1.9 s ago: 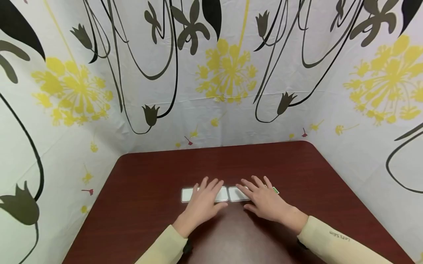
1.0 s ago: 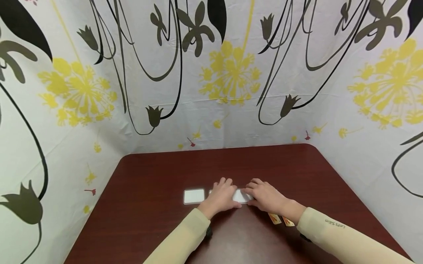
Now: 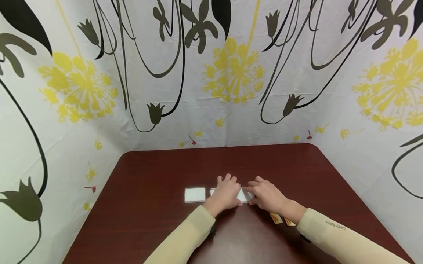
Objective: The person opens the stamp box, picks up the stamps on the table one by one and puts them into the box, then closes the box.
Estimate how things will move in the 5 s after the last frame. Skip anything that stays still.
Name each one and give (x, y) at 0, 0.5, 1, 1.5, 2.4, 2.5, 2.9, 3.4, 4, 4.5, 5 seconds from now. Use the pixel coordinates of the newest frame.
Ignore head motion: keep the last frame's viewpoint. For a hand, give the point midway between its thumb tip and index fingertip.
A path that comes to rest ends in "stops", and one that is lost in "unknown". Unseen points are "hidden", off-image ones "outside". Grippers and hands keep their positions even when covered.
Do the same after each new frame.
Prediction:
clear plastic lid: (244, 194) (243, 194) (243, 190) (242, 180) (239, 176) stops
left hand: (244, 201) (244, 198) (243, 192) (239, 183) (238, 177) (237, 176) (237, 176) (236, 174) (227, 174) (220, 183) (219, 194)
right hand: (250, 197) (250, 196) (251, 191) (251, 182) (248, 176) (248, 176) (248, 176) (249, 173) (240, 172) (233, 182) (230, 193)

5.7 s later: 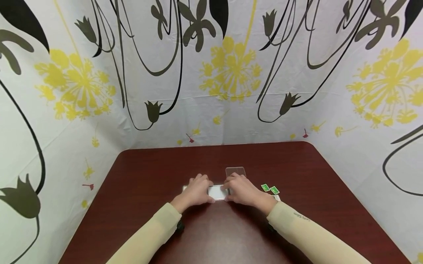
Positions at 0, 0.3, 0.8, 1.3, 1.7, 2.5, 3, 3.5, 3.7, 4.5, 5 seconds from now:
clear plastic lid: (218, 192) (218, 192) (218, 192) (218, 192) (218, 191) (217, 184) (215, 173) (214, 169) (214, 171) (214, 174) (215, 174)
left hand: (219, 195) (218, 197) (217, 197) (218, 196) (218, 196) (217, 185) (214, 175) (213, 170) (213, 171) (214, 175) (215, 175)
right hand: (227, 195) (227, 196) (227, 196) (228, 196) (228, 195) (226, 186) (225, 176) (223, 171) (223, 172) (224, 177) (224, 176)

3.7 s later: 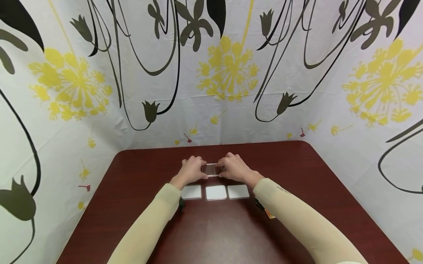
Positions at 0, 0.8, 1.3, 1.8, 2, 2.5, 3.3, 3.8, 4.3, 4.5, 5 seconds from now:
left hand: (211, 171) (212, 175) (213, 175) (212, 174) (212, 172) (201, 178) (193, 191) (192, 195) stops
right hand: (221, 172) (222, 176) (222, 176) (222, 176) (221, 174) (211, 176) (200, 194) (200, 196) stops

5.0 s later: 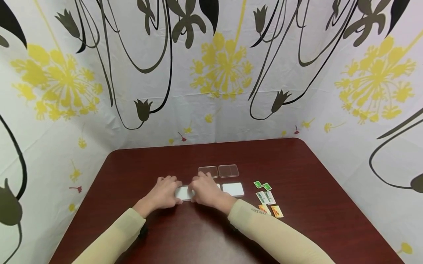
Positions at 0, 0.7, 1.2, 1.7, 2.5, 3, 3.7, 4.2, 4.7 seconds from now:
clear plastic lid: (184, 193) (184, 192) (184, 190) (183, 180) (184, 168) (185, 174) stops
left hand: (186, 195) (186, 195) (186, 192) (183, 184) (184, 170) (186, 175) (185, 171) (196, 173) (217, 181)
right hand: (195, 197) (195, 196) (194, 192) (192, 184) (192, 171) (193, 175) (195, 171) (207, 170) (233, 175)

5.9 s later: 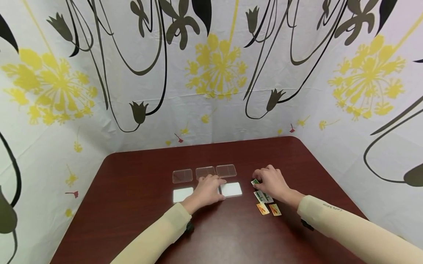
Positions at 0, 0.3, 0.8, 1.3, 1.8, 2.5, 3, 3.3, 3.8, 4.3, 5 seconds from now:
green stamp: (255, 183) (255, 183) (254, 183) (249, 182) (240, 186) (237, 187) stops
right hand: (257, 183) (257, 185) (256, 183) (252, 181) (244, 183) (240, 186) (240, 187) (240, 187) (242, 179) (250, 175) (265, 182)

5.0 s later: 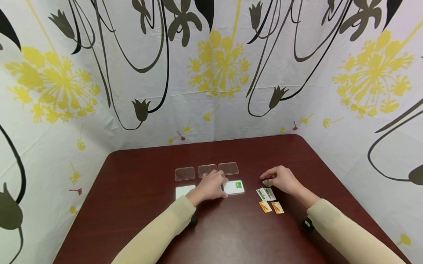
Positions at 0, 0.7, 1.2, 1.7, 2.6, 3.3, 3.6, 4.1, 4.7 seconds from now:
green stamp: (268, 183) (266, 182) (268, 184) (266, 180) (253, 174) (238, 180) (234, 182) (230, 184) (230, 185)
right hand: (267, 180) (270, 183) (269, 184) (269, 180) (256, 173) (241, 178) (238, 180) (233, 182) (231, 183)

